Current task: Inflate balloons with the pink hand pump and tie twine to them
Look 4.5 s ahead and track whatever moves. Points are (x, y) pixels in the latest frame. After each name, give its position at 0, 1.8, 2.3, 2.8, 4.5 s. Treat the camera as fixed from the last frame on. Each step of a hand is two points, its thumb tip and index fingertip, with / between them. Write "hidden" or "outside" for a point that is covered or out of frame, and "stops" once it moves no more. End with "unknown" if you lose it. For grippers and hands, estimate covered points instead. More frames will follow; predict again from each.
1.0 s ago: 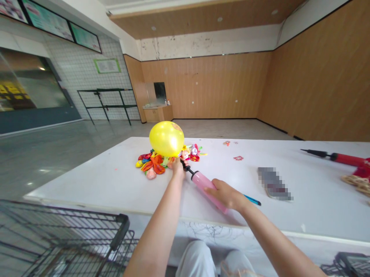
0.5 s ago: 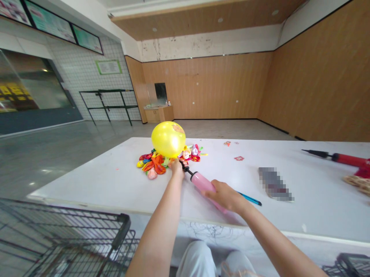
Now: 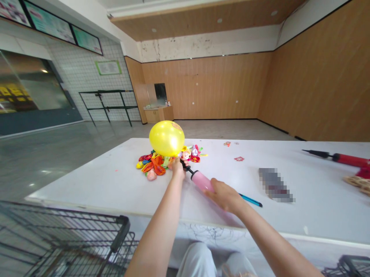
pink hand pump: (207, 188) (218, 198) (198, 183) (216, 197) (212, 196)
right hand: (206, 190)/(211, 190) (218, 199)/(223, 204) (198, 184)/(203, 186) (217, 199)/(221, 202) (214, 197)/(218, 201)

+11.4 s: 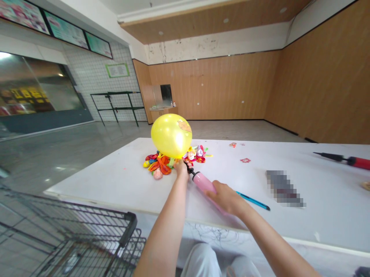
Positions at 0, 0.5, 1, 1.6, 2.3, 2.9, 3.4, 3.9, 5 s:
pink hand pump: (207, 189) (217, 196) (203, 183) (206, 187) (206, 187) (209, 188) (225, 183) (226, 161) (225, 167)
blue pen: (252, 201) (252, 201) (252, 201) (242, 194) (254, 170) stops
right hand: (208, 191)/(212, 193) (217, 196)/(222, 200) (201, 184)/(207, 185) (247, 196)/(244, 192) (208, 175)/(208, 178) (203, 183)/(201, 181) (219, 178)/(214, 178) (228, 168)/(227, 158) (224, 174)/(227, 163)

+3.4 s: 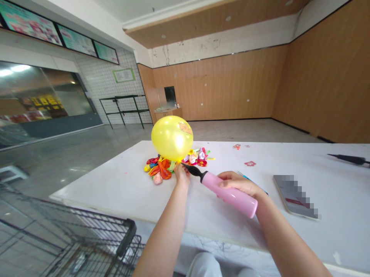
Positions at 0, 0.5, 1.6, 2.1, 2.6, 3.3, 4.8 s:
yellow balloon: (174, 139) (173, 138) (174, 138) (174, 137) (174, 138) (199, 136) (215, 132)
pink hand pump: (225, 192) (228, 166) (227, 173) (226, 173) (226, 174) (234, 181) (234, 181)
right hand: (220, 186)/(215, 185) (231, 173)/(230, 162) (227, 180)/(230, 168) (227, 179)/(230, 169) (226, 180)/(229, 169) (199, 161)/(201, 172) (211, 162)/(213, 166)

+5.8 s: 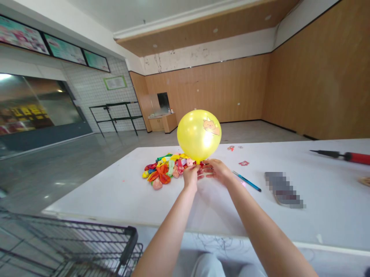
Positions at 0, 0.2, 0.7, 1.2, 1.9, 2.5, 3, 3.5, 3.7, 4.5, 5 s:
yellow balloon: (199, 135) (195, 144) (184, 152) (191, 150) (195, 151) (194, 145) (195, 147) (195, 146) (195, 145) (192, 145) (190, 145)
length of tan twine: hidden hidden outside outside outside (228, 202) (227, 197) (228, 201) (229, 203) (229, 206) (226, 204)
left hand: (201, 165)/(200, 166) (198, 172)/(197, 173) (200, 179)/(198, 181) (201, 181)/(200, 181) (202, 179)/(201, 183) (206, 170)/(203, 170) (211, 175)/(209, 174) (208, 172)/(205, 174) (209, 172)/(205, 173) (210, 173)/(211, 178) (206, 170)/(206, 176)
right hand: (206, 160)/(203, 163) (210, 164)/(206, 167) (251, 262)/(244, 266) outside (225, 206)/(228, 205) (209, 160)/(210, 162) (211, 165)/(212, 167) (218, 157)/(220, 158) (223, 151)/(224, 153) (209, 150)/(212, 154) (194, 158)/(195, 158)

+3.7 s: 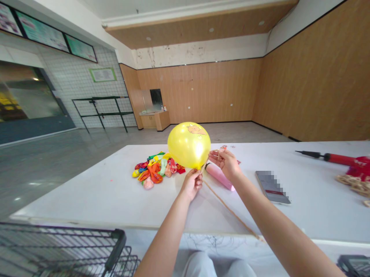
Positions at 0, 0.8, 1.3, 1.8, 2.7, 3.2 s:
yellow balloon: (189, 145) (186, 144) (183, 144) (192, 144) (198, 143) (198, 141)
length of tan twine: (223, 202) (223, 205) (219, 204) (213, 196) stops
left hand: (203, 172)/(198, 173) (204, 173)/(204, 178) (200, 169)/(199, 176) (199, 169)/(199, 173) (196, 168)/(196, 168) (197, 167)/(196, 170)
right hand: (217, 151)/(218, 153) (204, 150)/(206, 153) (188, 157)/(189, 158) (198, 173)/(199, 175) (197, 172)/(197, 175) (202, 173)/(199, 175)

